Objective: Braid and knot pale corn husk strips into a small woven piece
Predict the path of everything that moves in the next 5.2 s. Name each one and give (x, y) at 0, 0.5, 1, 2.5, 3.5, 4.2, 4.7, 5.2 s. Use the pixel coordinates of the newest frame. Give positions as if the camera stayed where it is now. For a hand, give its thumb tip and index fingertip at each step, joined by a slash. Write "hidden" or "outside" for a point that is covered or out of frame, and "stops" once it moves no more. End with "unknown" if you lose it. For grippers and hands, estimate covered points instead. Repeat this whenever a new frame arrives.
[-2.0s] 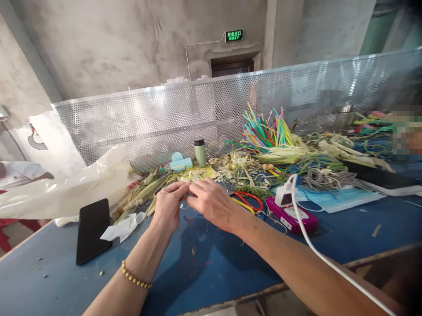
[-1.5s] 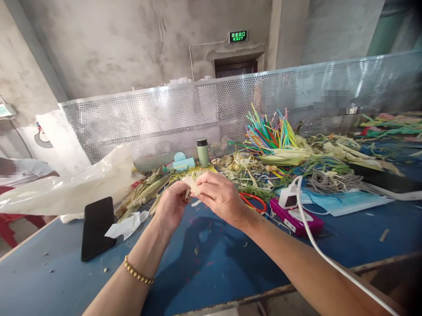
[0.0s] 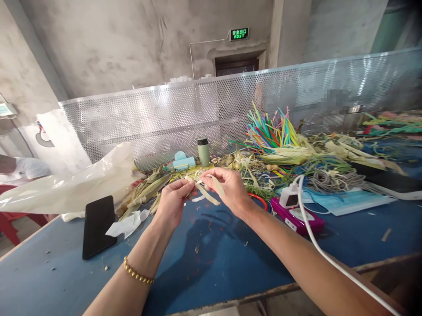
pale knotted corn husk strips: (198, 183) (198, 184) (201, 187) (195, 189) (199, 191) (195, 192) stops
left hand: (197, 182)/(195, 187) (199, 182)/(196, 189) (200, 186)/(198, 195) (196, 186)/(191, 197) (201, 195)/(197, 203) (197, 188)/(192, 198) (199, 192)/(192, 200) (199, 193)/(193, 201)
right hand: (201, 177)/(202, 180) (202, 175)/(204, 182) (204, 178)/(208, 182) (198, 186)/(195, 190) (199, 189)/(198, 192) (199, 188)/(201, 191) stops

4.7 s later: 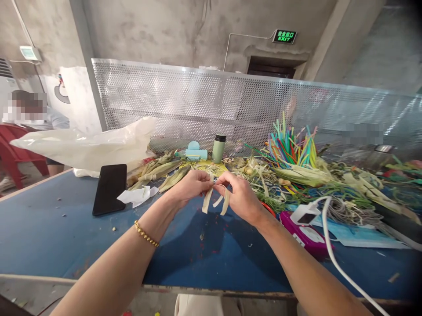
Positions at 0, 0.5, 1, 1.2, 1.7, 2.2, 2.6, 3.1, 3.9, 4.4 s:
left hand: (219, 185)/(211, 190) (219, 185)/(212, 191) (222, 184)/(214, 190) (222, 183)/(215, 189) (225, 182)/(220, 187) (226, 186)/(218, 191) (230, 187)/(219, 191) (229, 186)/(217, 192) (209, 180)/(204, 184) (208, 183)/(202, 186)
right hand: (215, 185)/(218, 188) (217, 183)/(220, 186) (218, 180)/(221, 183) (219, 179)/(220, 183) (219, 175)/(224, 184) (221, 175)/(225, 185) (222, 176)/(225, 184) (220, 176)/(224, 186) (229, 183)/(225, 187) (221, 193)/(211, 195)

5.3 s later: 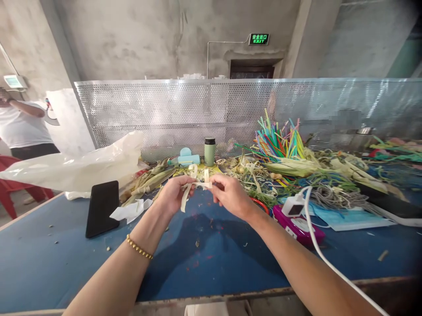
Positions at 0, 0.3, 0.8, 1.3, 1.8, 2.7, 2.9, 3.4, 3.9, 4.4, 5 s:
pale knotted corn husk strips: (200, 183) (201, 185) (206, 185) (206, 185) (207, 186) (207, 191) (206, 192) (207, 197) (219, 213) (212, 197) (208, 191)
left hand: (195, 181)/(193, 182) (199, 186)/(195, 187) (208, 187)/(203, 193) (209, 188)/(202, 193) (210, 189)/(201, 195) (210, 196)/(206, 199) (210, 196)/(208, 199) (210, 205)/(200, 206) (218, 222)/(209, 220) (214, 206)/(209, 205) (212, 196)/(205, 199)
right hand: (208, 185)/(210, 191) (205, 184)/(201, 187) (210, 180)/(208, 182) (210, 181)/(210, 185) (209, 183)/(207, 184) (208, 187)/(210, 190) (205, 188)/(210, 188) (206, 191)/(206, 194) (207, 177)/(208, 180) (211, 182)/(209, 189) (210, 192)/(215, 194)

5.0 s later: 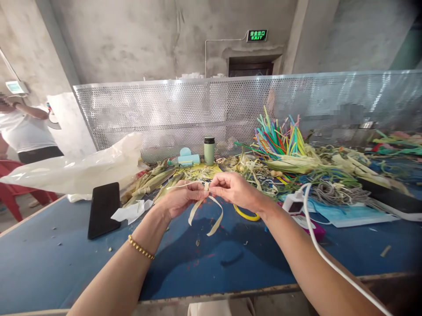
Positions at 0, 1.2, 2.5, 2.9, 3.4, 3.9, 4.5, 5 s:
pale knotted corn husk strips: (206, 190) (210, 192) (212, 196) (211, 200) (211, 201) (216, 207) (211, 205) (209, 195)
left hand: (211, 195)/(204, 198) (211, 196)/(210, 197) (213, 201)/(209, 203) (213, 206)/(206, 206) (210, 206)/(204, 206) (218, 208)/(208, 213) (215, 207)/(210, 209) (212, 191)/(206, 200)
right hand: (209, 191)/(213, 193) (211, 190)/(217, 196) (209, 191)/(210, 193) (208, 195)/(210, 197) (207, 196)/(214, 195) (210, 199)/(217, 199) (204, 194)/(208, 197) (207, 187)/(213, 192)

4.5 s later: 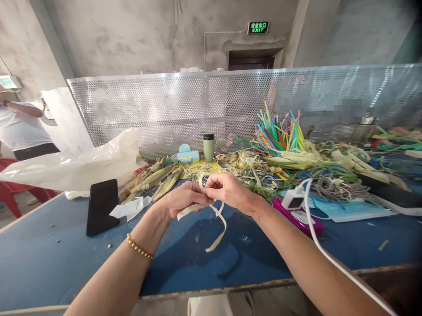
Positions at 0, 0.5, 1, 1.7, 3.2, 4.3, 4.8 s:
pale knotted corn husk strips: (211, 201) (209, 191) (208, 188) (200, 181) (203, 179) (211, 185) (211, 183)
left hand: (215, 203)/(210, 206) (212, 187)/(206, 196) (213, 183)/(208, 189) (204, 173)/(200, 182) (205, 173)/(202, 181) (214, 182)/(213, 192) (214, 187)/(213, 185)
right hand: (204, 191)/(208, 193) (206, 183)/(212, 188) (208, 178)/(211, 182) (206, 187)/(212, 196) (208, 179)/(209, 181) (210, 171)/(214, 179) (213, 168)/(218, 179)

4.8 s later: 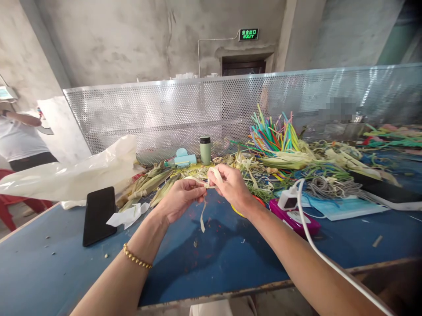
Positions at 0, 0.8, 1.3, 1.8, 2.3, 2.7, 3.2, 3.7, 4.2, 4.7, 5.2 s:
left hand: (210, 191)/(208, 189) (206, 188)/(204, 187) (205, 188)/(204, 187) (206, 186)/(204, 189) (207, 185)/(205, 189) (212, 191)/(208, 194) (210, 193)/(210, 196) (212, 195)/(210, 198) (206, 184)/(204, 194) stops
right hand: (208, 172)/(214, 182) (203, 178)/(212, 185) (203, 178)/(212, 185) (204, 176)/(212, 183) (203, 175)/(209, 183) (211, 175)/(208, 178) (203, 184)/(205, 188) (199, 182)/(202, 186) (204, 186)/(208, 191) (206, 185)/(209, 191) (207, 183)/(208, 188)

